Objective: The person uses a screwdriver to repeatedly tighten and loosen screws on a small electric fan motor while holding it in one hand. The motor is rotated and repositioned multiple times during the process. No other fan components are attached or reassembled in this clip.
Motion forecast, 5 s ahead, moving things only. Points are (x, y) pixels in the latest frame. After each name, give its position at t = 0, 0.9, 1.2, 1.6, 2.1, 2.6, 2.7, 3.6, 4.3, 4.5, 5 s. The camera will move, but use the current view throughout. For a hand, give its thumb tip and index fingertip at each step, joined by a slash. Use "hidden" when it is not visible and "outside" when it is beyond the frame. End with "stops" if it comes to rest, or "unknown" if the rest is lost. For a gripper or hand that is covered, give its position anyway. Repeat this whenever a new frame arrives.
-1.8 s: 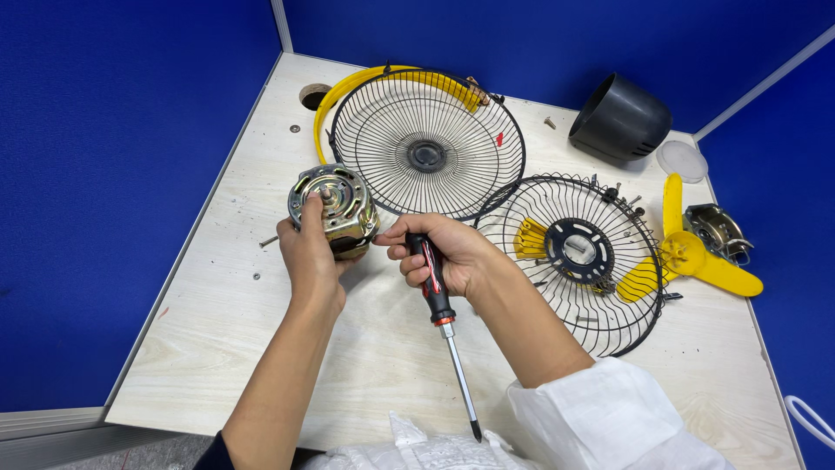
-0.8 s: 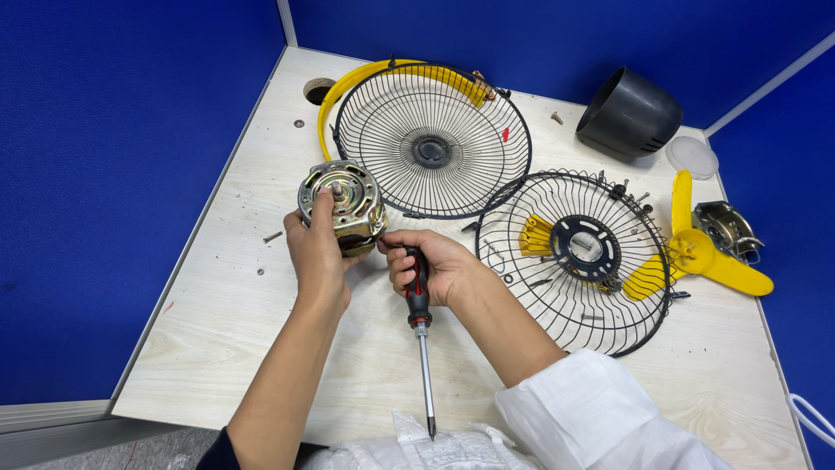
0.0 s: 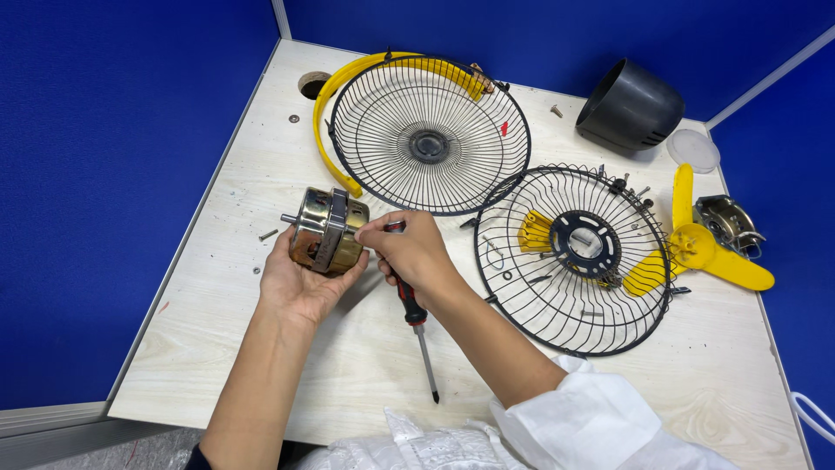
metal fan motor: (329, 231) (329, 229) (330, 229) (330, 230) (331, 230) (330, 231) (331, 230) (311, 230) stops
black and red screwdriver: (415, 316) (375, 260) (377, 252) (373, 257) (380, 246) (380, 247) (376, 254) (356, 257) (355, 265) (355, 255) (357, 266)
left hand: (292, 234)/(330, 223) (294, 231)/(329, 220) (295, 233)/(331, 221) (296, 232)/(332, 221) (296, 232)/(332, 219) (296, 234)/(330, 223) (296, 236)/(329, 224) (281, 239)/(312, 225) stops
right hand: (358, 235)/(361, 238) (363, 259)/(353, 227) (366, 261)/(360, 220) (367, 265)/(359, 221) (368, 254)/(362, 229) (367, 256)/(363, 208) (368, 263)/(361, 211) (347, 266)/(326, 214) (343, 270)/(324, 211) (350, 261)/(338, 202) (348, 271)/(330, 212)

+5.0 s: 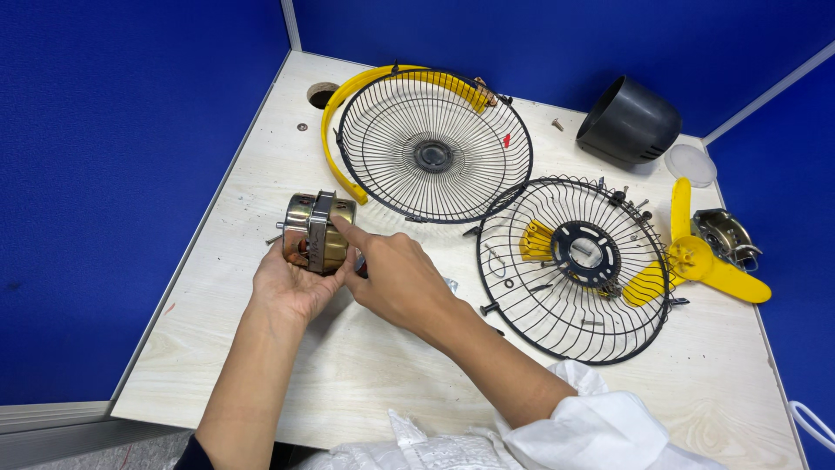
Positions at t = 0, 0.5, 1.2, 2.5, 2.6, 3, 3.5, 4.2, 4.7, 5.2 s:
black and red screwdriver: (361, 266) (364, 253) (358, 245) (361, 243) (364, 239) (362, 237) (360, 240) (363, 231) (361, 245) (359, 239)
right hand: (353, 271)/(337, 212) (354, 260)/(340, 208) (348, 247)/(341, 209) (345, 234)/(346, 215) (346, 233)/(347, 212) (344, 232)/(346, 210) (344, 233)/(346, 214) (349, 228)/(352, 208) (350, 249)/(348, 208) (340, 233)/(352, 213)

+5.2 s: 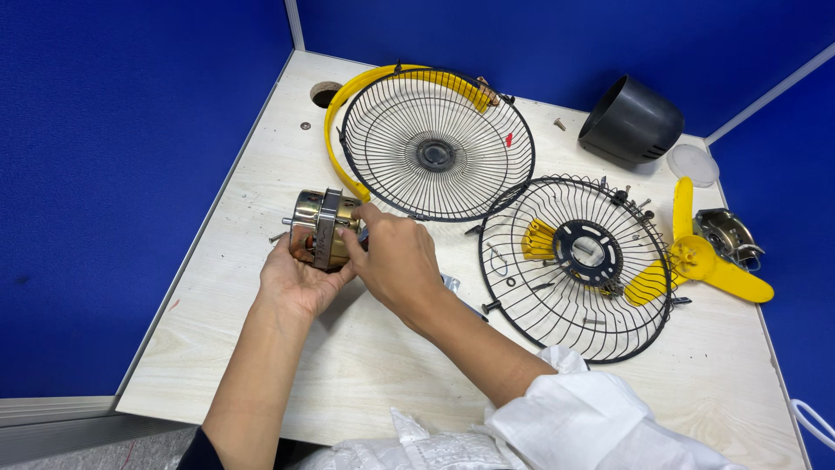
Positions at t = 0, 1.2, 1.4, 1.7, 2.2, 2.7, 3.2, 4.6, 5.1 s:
metal fan motor: (325, 230) (330, 230) (327, 230) (310, 231) (288, 206) (305, 202) (318, 202) (353, 207) (257, 184)
black and red screwdriver: (364, 239) (421, 298) (423, 296) (425, 287) (435, 291) (447, 296) (426, 318) (444, 323) (453, 317)
long silver screw: hidden hidden hidden (316, 223) (294, 204) hidden hidden (397, 240) (357, 254)
left hand: (291, 244)/(325, 223) (296, 239)/(332, 223) (296, 236)/(330, 222) (274, 241)/(309, 223) (249, 213)/(290, 199) (259, 197)/(306, 193) (280, 192)/(317, 196) (350, 204)/(312, 185) (234, 180)/(219, 176)
right hand: (345, 233)/(357, 214) (356, 225)/(365, 228) (365, 227)/(371, 232) (392, 271)/(407, 273) (315, 272)/(331, 263) (390, 220)/(393, 232) (377, 221)/(370, 230) (402, 229)/(405, 236) (384, 279)/(393, 283)

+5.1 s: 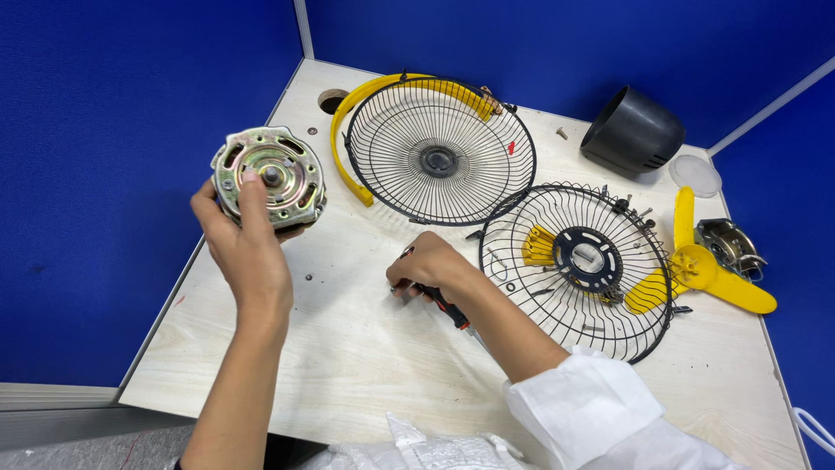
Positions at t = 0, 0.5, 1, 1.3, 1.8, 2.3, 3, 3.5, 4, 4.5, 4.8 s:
metal fan motor: (269, 181) (196, 174) (194, 180) (247, 190) (365, 224) (403, 200) (403, 210) (403, 217) (389, 198) (413, 194) (411, 203)
black and red screwdriver: (458, 319) (397, 315) (387, 319) (412, 308) (475, 313) (470, 304) (498, 293) (507, 288) (471, 305) (462, 308) (489, 292)
long silver screw: (364, 253) (326, 266) (291, 277) (302, 279) stops
left hand: (248, 176)/(233, 172) (161, 170)/(162, 168) (160, 176)/(163, 175) (215, 182)/(226, 186) (342, 208)/(359, 219) (340, 165)/(356, 202) (359, 175)/(376, 232) (355, 203)/(408, 250) (369, 187)/(373, 204) (343, 162)/(363, 185) (368, 177)/(376, 212)
right hand: (390, 280)/(398, 283) (334, 280)/(342, 277) (313, 282)/(314, 268) (339, 252)/(347, 252) (401, 206)/(408, 238) (451, 176)/(435, 204) (443, 164)/(436, 213) (433, 170)/(441, 224) (438, 176)/(420, 210) (459, 184)/(436, 205) (454, 169)/(441, 207)

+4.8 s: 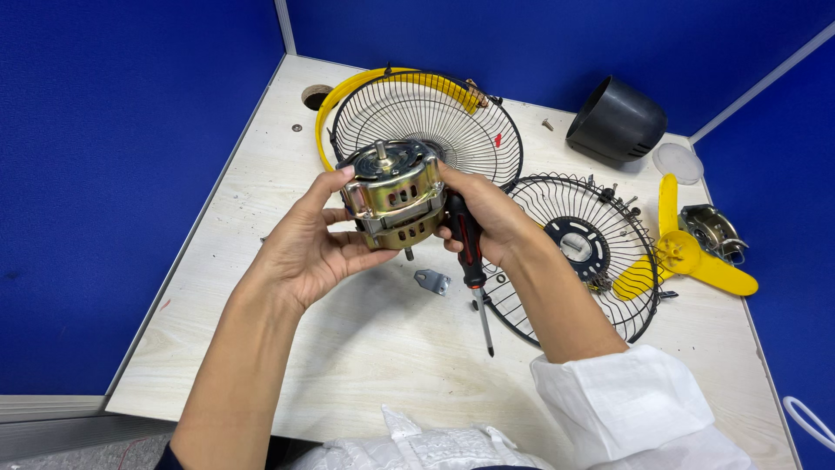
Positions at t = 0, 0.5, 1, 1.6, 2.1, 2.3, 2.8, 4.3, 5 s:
metal fan motor: (394, 195) (394, 199) (355, 199) (354, 215) (350, 197) stops
black and red screwdriver: (475, 282) (486, 276) (471, 168) (461, 163) (417, 167) (413, 169) (404, 167) (403, 162) (403, 160)
left hand: (349, 168)/(360, 205) (364, 210)/(379, 208) (357, 208)/(354, 217) (348, 221)/(354, 230) (351, 202)/(361, 217) (352, 203)/(362, 217) (353, 204)/(361, 218) (356, 202)/(360, 218) (349, 201)/(359, 215)
right hand: (437, 159)/(425, 199) (435, 160)/(433, 185) (495, 110)/(512, 75) (506, 71)/(529, 51) (422, 101)/(447, 72) (413, 105)/(438, 76) (385, 106)/(458, 66) (431, 66)/(428, 47) (437, 76)/(437, 42)

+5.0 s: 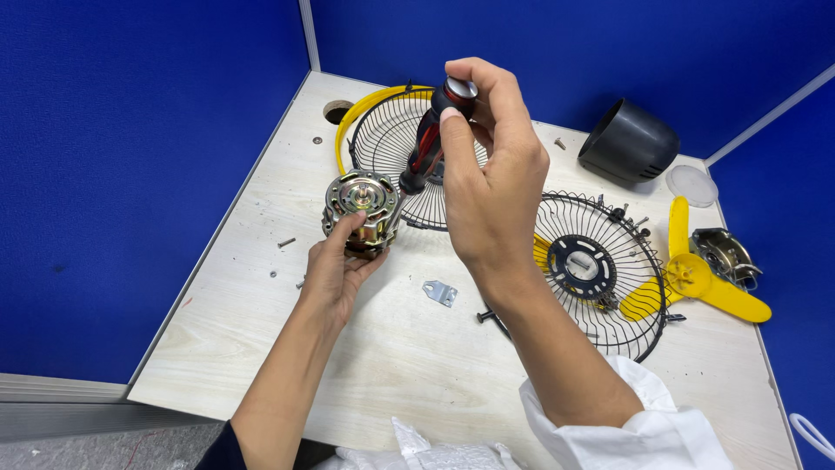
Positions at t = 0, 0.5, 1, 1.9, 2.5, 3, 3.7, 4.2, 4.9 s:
right hand: (448, 104)/(448, 74) (437, 113)/(461, 63) (415, 95)/(444, 59) (409, 112)/(468, 65) (385, 126)/(448, 82) (417, 128)/(462, 65) (421, 130)/(459, 93) (428, 123)/(458, 78) (413, 132)/(441, 81)

